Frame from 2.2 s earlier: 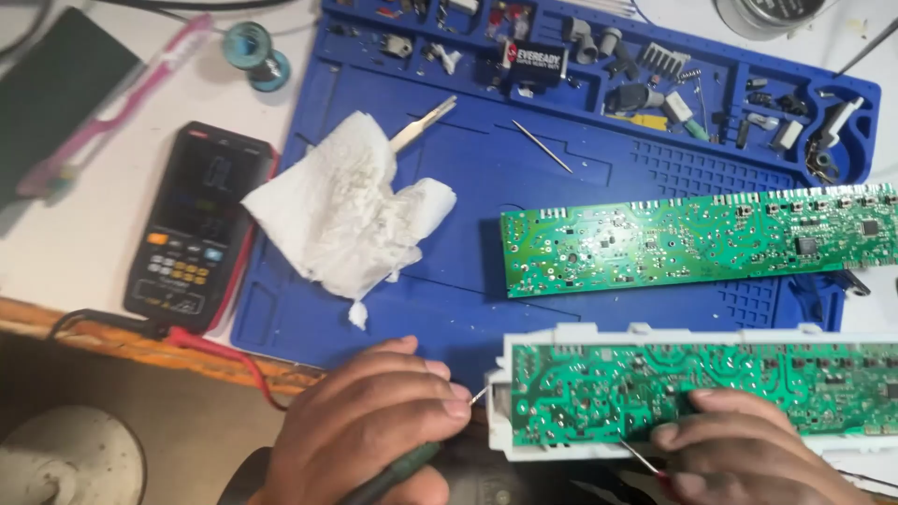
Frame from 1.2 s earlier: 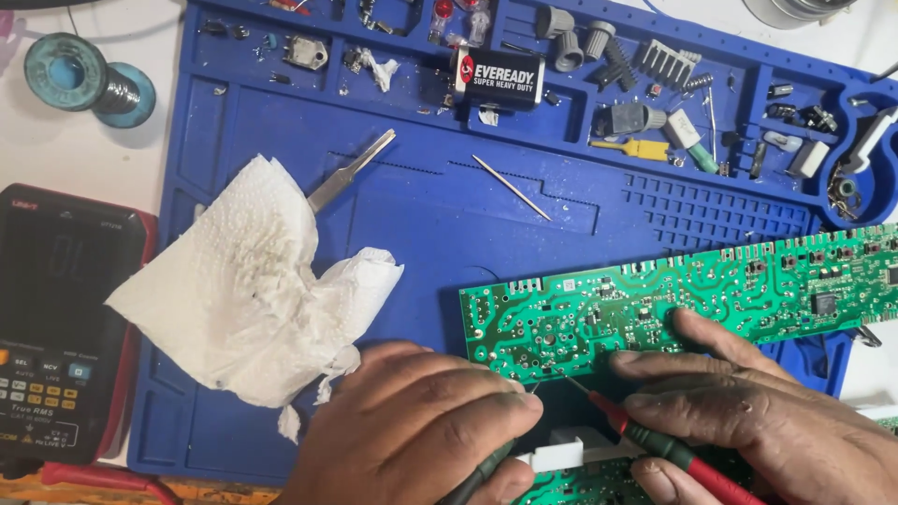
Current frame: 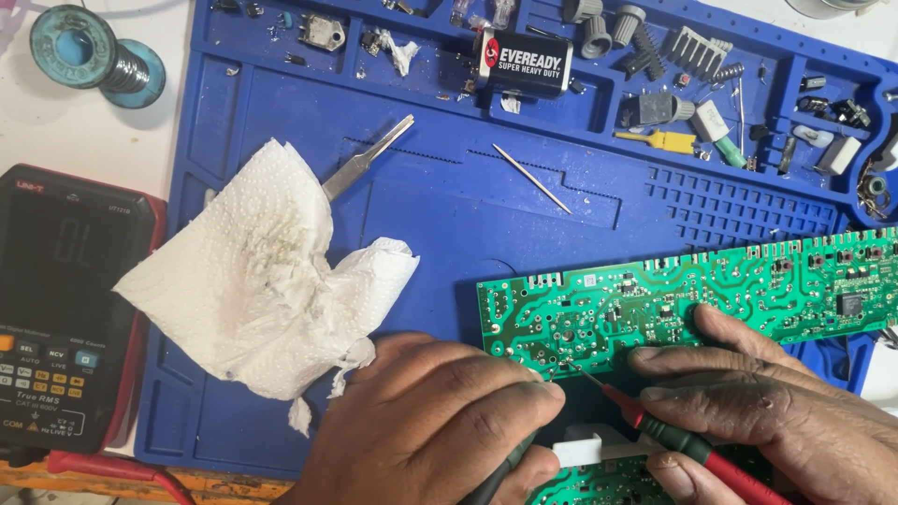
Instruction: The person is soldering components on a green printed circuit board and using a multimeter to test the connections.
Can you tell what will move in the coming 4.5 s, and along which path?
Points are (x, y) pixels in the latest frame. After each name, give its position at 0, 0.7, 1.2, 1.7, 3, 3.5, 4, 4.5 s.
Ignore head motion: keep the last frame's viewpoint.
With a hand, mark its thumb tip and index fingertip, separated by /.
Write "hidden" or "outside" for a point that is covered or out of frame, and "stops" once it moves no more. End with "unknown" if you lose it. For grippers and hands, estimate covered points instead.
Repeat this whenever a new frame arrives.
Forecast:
left hand: (556, 444)/(555, 399) (553, 451)/(556, 396) (563, 456)/(558, 383) stops
right hand: (657, 466)/(649, 402) (658, 453)/(653, 391) (657, 463)/(650, 394) (661, 468)/(652, 394) (656, 464)/(653, 396) (654, 459)/(645, 398) (657, 456)/(646, 396) (661, 453)/(630, 395)

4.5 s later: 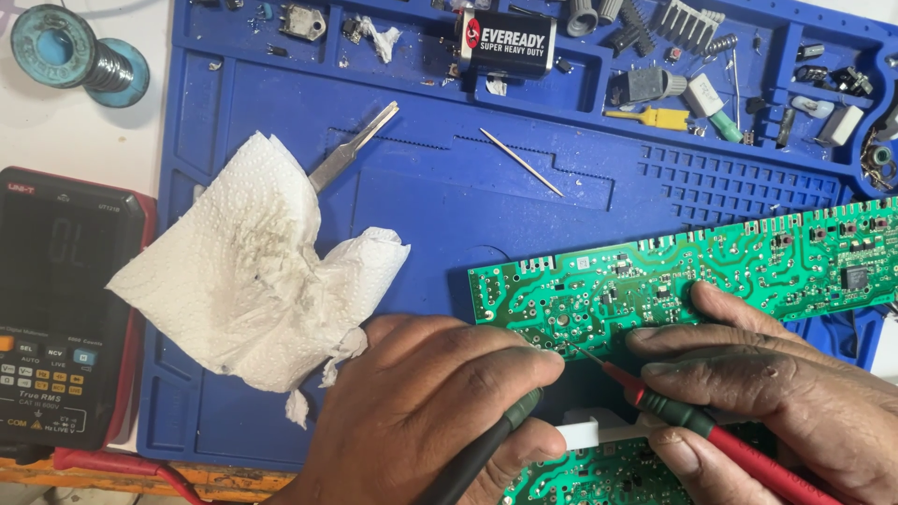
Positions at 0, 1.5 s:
red multimeter probe: (681, 414) outside
black multimeter probe: (488, 439) outside
left hand: (562, 433)/(551, 366) outside
right hand: (662, 436)/(630, 378) outside

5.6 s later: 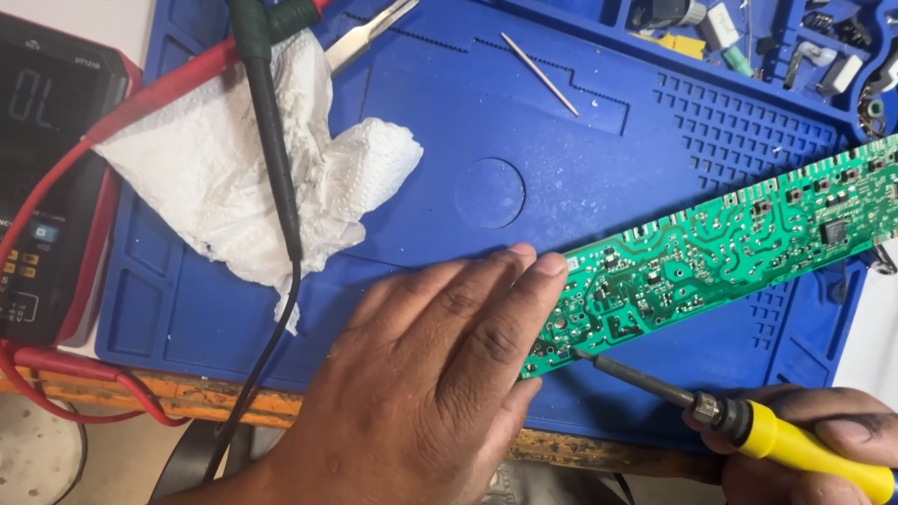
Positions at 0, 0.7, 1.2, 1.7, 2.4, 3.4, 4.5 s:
bare green circuit board: (723, 250) (704, 251) stops
yellow and blue soldering iron: (765, 432) (759, 435) (748, 441) (747, 445) (759, 438) (749, 441) (762, 436)
right hand: (853, 457)/(809, 428) (818, 488)/(831, 436) (803, 498)/(826, 447) (800, 503)/(825, 448) (824, 498)/(838, 440) (814, 500)/(831, 450) (835, 497)/(843, 438)

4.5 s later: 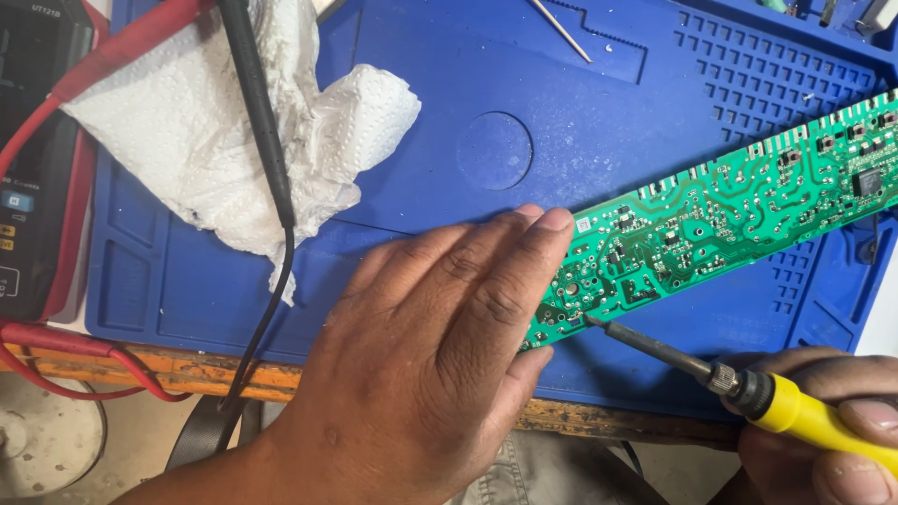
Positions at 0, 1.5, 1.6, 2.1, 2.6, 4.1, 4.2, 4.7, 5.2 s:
bare green circuit board: (739, 209) (738, 210) (738, 210) (737, 210) (736, 210) (815, 242) (812, 240) (812, 240) (802, 240)
yellow and blue soldering iron: (786, 405) (779, 403) (779, 403) (768, 410) (773, 416) (774, 426) (756, 412) (749, 380) (798, 425)
left hand: (534, 346)/(554, 223) (538, 346)/(553, 222) (537, 344)/(554, 223) (536, 343)/(551, 222) (536, 342)/(550, 222) (523, 313)/(520, 316) (459, 235)/(479, 186) (541, 375)/(506, 236) (561, 364)/(559, 271)
right hand: (862, 467)/(874, 407) (854, 464)/(862, 408) (853, 464)/(861, 409) (835, 472)/(851, 416) (847, 481)/(856, 426) (807, 467)/(847, 421) (773, 445)/(833, 399) (814, 378)/(760, 376) (865, 463)/(836, 421)

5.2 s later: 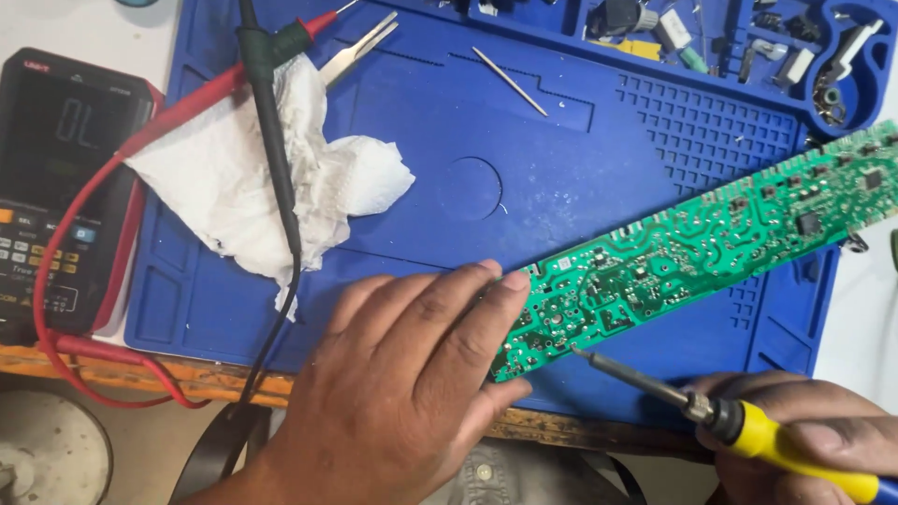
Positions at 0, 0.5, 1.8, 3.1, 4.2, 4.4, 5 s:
yellow and blue soldering iron: (755, 431) (753, 444) (738, 436) (737, 434) (739, 425) stops
right hand: (817, 465)/(786, 425) (798, 437)/(737, 477) (781, 480)/(794, 428) (782, 475)/(797, 428) (790, 470)/(796, 426) stops

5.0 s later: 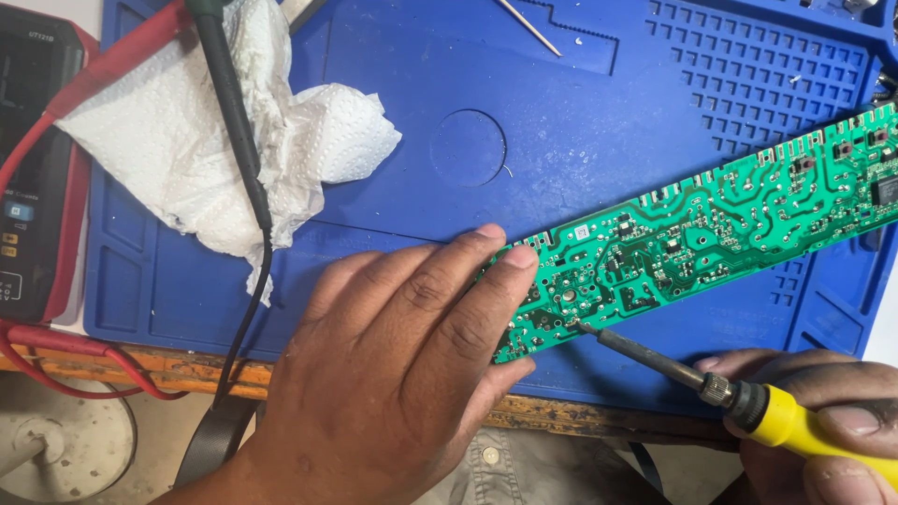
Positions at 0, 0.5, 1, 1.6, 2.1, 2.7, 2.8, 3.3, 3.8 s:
right hand: (842, 469)/(844, 425) (848, 478)/(848, 426) (858, 477)/(852, 426) stops

